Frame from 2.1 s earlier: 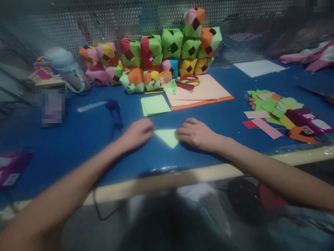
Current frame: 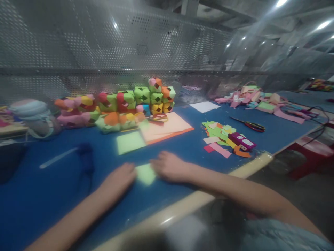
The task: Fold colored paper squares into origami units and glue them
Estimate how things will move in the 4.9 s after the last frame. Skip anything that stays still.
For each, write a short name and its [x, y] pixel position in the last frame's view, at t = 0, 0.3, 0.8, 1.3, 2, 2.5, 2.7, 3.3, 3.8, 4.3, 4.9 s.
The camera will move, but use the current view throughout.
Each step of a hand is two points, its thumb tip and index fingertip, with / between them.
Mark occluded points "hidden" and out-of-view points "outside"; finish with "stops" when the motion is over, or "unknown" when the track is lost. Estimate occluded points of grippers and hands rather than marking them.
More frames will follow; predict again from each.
light green paper square: [146, 174] [151, 173] [151, 174] [152, 170] [145, 165] [142, 162] [142, 161] [145, 167] [144, 173] stops
left hand: [129, 175]/[135, 179] [131, 175]/[130, 179] [135, 177]/[141, 178] [139, 171]/[141, 171] [136, 169]/[136, 165] [130, 167]/[130, 162] [130, 166]/[129, 162] [130, 170]/[132, 171] [129, 170]/[131, 171] stops
right hand: [154, 173]/[156, 170] [167, 169]/[166, 165] [160, 168]/[156, 170] [159, 159]/[156, 155] [149, 164]/[152, 165] [156, 147]/[158, 150] [157, 142]/[163, 149] [155, 163]/[154, 163] [150, 168]/[148, 168] [151, 172]/[152, 174] [152, 172]/[154, 173]

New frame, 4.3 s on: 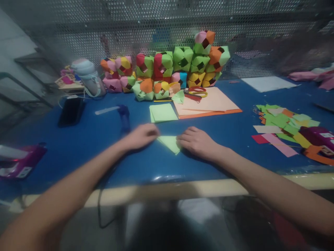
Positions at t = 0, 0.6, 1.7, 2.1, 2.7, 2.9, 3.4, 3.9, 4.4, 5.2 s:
light green paper square: [171, 143] [173, 142] [172, 143] [169, 142] [174, 142] [175, 141] [176, 141] [173, 129] [171, 128] [175, 139]
left hand: [157, 135]/[159, 138] [157, 136]/[159, 138] [160, 136]/[159, 137] [158, 135]/[164, 137] [152, 137]/[154, 140] [152, 136]/[154, 140] [165, 140]/[168, 130] [165, 135]/[168, 128] [166, 131]/[164, 123] [162, 137]/[165, 136]
right hand: [180, 142]/[179, 145] [180, 143]/[181, 145] [180, 145]/[184, 147] [176, 141]/[172, 139] [196, 136]/[194, 141] [199, 135]/[197, 141] [203, 128]/[197, 129] [182, 129]/[176, 125] [185, 132]/[178, 125] [183, 138]/[174, 128]

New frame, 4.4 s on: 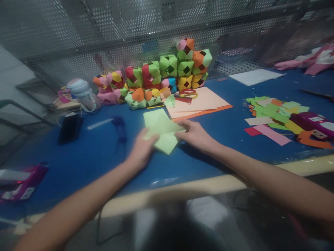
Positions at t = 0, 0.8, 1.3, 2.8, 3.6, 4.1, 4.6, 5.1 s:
light green paper square: [165, 133] [171, 143] [171, 148] [168, 136] [170, 140] stops
left hand: [160, 137]/[158, 129] [158, 143]/[160, 142] [157, 146]/[168, 136] [160, 139]/[160, 133] [160, 143]/[160, 136] [157, 142]/[158, 134] stops
right hand: [178, 135]/[171, 129] [178, 141]/[169, 133] [180, 143]/[167, 139] [177, 136]/[174, 131] [178, 140]/[174, 135] [182, 123]/[180, 124] [188, 122]/[190, 127] [186, 120]/[190, 125]

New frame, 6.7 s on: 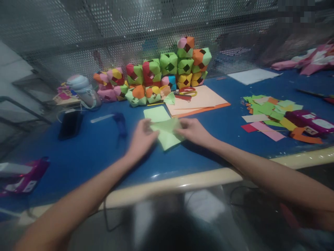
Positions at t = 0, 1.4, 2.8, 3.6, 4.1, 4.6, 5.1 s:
light green paper square: [167, 133] [166, 136] [169, 143] stops
left hand: [159, 132]/[153, 122] [163, 137]/[161, 127] [166, 134]/[168, 139] [167, 134]/[168, 139] [166, 133]/[166, 134] [165, 136]/[167, 137] [166, 139]/[167, 142]
right hand: [176, 131]/[173, 132] [172, 131]/[171, 129] [169, 131]/[171, 134] [168, 131]/[166, 135] [171, 134]/[166, 136] [169, 137]/[168, 137] [170, 138]/[171, 139]

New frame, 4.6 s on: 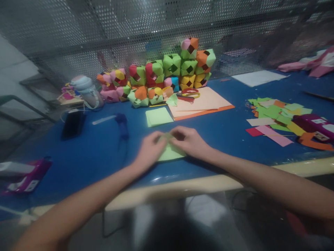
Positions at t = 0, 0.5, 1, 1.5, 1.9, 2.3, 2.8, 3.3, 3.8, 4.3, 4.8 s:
left hand: [167, 139]/[168, 139] [168, 142]/[169, 144] [165, 142]/[169, 143] [166, 142]/[170, 143] [168, 144]/[168, 142] [166, 140]/[168, 139] [167, 143]/[170, 141] [166, 143]/[166, 146] [165, 140]/[163, 141] stops

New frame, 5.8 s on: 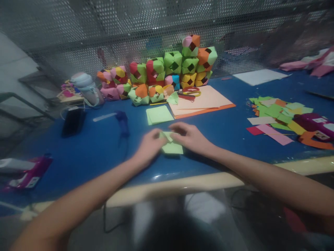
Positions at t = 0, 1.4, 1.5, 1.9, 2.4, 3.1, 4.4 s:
light green paper square: [171, 144] [173, 152] [174, 153] [172, 145] [173, 145] [168, 140] [167, 139]
left hand: [169, 139]/[166, 138] [169, 144]/[168, 146] [170, 145]/[169, 147] [167, 140]/[164, 141] [165, 142]/[165, 142] [164, 139]/[162, 140] [167, 137]/[164, 138]
right hand: [172, 135]/[170, 134] [169, 138]/[169, 140] [169, 138]/[169, 141] [171, 135]/[171, 139] [171, 136]/[170, 140] [170, 134]/[168, 132] [176, 136]/[174, 139]

